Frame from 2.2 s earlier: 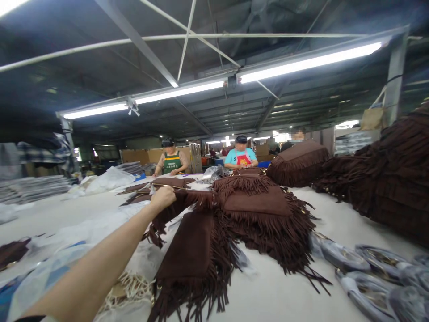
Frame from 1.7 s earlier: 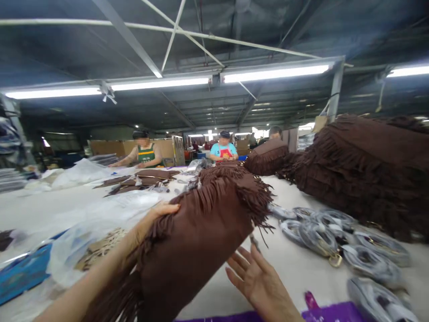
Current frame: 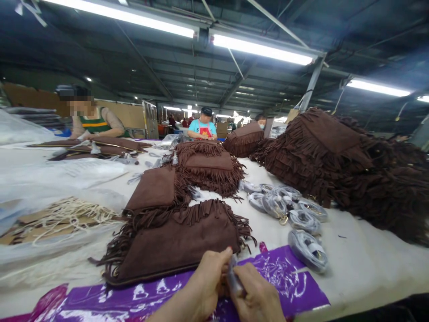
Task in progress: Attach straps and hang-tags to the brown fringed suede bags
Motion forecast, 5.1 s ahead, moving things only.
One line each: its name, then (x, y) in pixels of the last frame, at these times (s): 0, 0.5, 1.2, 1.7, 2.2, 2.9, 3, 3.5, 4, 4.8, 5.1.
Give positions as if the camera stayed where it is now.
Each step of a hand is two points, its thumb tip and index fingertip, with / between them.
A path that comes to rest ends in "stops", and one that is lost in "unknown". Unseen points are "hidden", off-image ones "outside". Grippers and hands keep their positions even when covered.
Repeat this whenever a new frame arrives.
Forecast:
brown fringed suede bag: (180, 243) (174, 243) (193, 229) (202, 229) (191, 225) stops
left hand: (235, 247)/(233, 264) (228, 250)/(228, 264) (117, 263)/(112, 275) (76, 263)/(87, 249) outside/(20, 320) (48, 266)/(61, 257) (51, 266)/(62, 260) (43, 266)/(48, 266) (43, 269)/(57, 260) (46, 269)/(54, 270) (49, 269)/(56, 270)
right hand: (234, 282)/(232, 287) (242, 243)/(231, 230) (249, 234)/(242, 232) (247, 240)/(240, 225) (127, 305)/(110, 300) (89, 299)/(72, 299) (89, 287)/(74, 284) (84, 273)/(80, 271) (111, 244)/(103, 245) (99, 246)/(105, 253) (99, 246)/(111, 247)

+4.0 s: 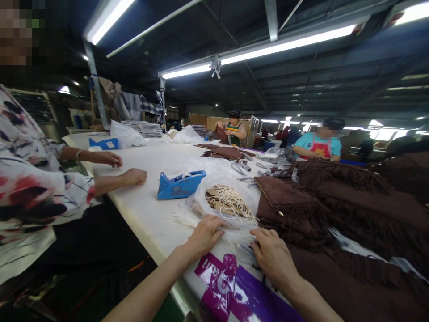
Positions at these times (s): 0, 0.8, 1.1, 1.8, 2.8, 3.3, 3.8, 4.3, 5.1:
thin plastic tag fastener: hidden hidden (251, 247) (300, 265) (259, 255) (341, 249) outside hidden hidden
right hand: (256, 243)/(249, 239) (251, 239)/(251, 247) (252, 240)/(255, 245) (330, 275)/(320, 276) (274, 257)/(273, 264) (395, 288)/(376, 291) outside unknown

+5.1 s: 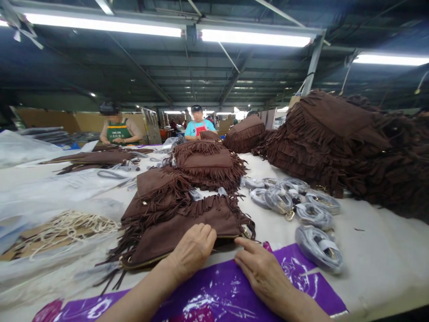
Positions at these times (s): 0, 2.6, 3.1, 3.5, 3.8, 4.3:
brown fringed suede bag: (184, 233) (187, 262) (188, 259) stops
left hand: (210, 238)/(211, 243) (220, 263)/(230, 256) unknown
right hand: (238, 257)/(235, 263) (255, 269)/(257, 286) (258, 269)/(253, 277) (256, 271)/(252, 279) (261, 274)/(253, 277) (273, 279)/(259, 271)

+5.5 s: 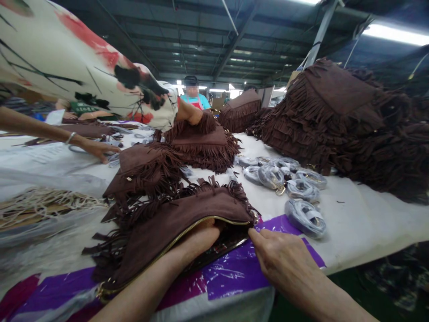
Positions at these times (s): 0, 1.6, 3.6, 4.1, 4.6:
brown fringed suede bag: (180, 228) (169, 228) (195, 203) (185, 219) (184, 220)
coiled strap in clear wrap: (305, 217) (305, 217) hidden hidden (197, 289)
left hand: (225, 219)/(226, 213) (216, 225)/(226, 217) (309, 223)/(305, 217) unknown
right hand: (261, 242)/(255, 247) (247, 236)/(243, 242) unknown

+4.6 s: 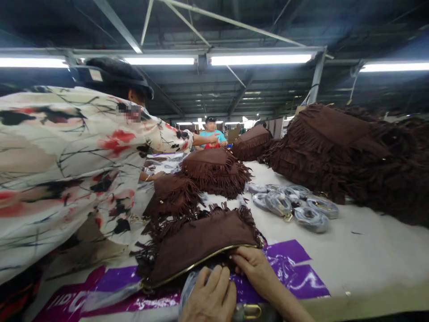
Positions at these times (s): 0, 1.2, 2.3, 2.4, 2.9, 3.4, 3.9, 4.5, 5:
coiled strap in clear wrap: (208, 300) (200, 277) (192, 271) (191, 272) (190, 272) (191, 271) (190, 271) (189, 268) (189, 268)
left hand: (233, 298)/(234, 292) (222, 254)/(222, 255) (220, 262)/(222, 272) (220, 268)/(221, 275) (218, 267)/(218, 279) (217, 265)/(214, 277) (213, 266)/(215, 267) (210, 259)/(212, 263) (210, 258)/(212, 262)
right hand: (233, 256)/(230, 269) (236, 252)/(231, 258) (235, 255)/(232, 266) (236, 256)/(233, 267) (237, 257)/(234, 268) (237, 258)/(234, 268) (236, 257)/(231, 267) (230, 261)/(224, 266) (226, 265)/(221, 271)

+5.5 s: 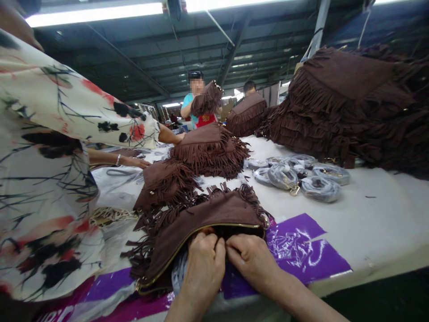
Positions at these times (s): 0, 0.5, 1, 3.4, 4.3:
coiled strap in clear wrap: (186, 268) (188, 268) (190, 268) hidden (197, 269)

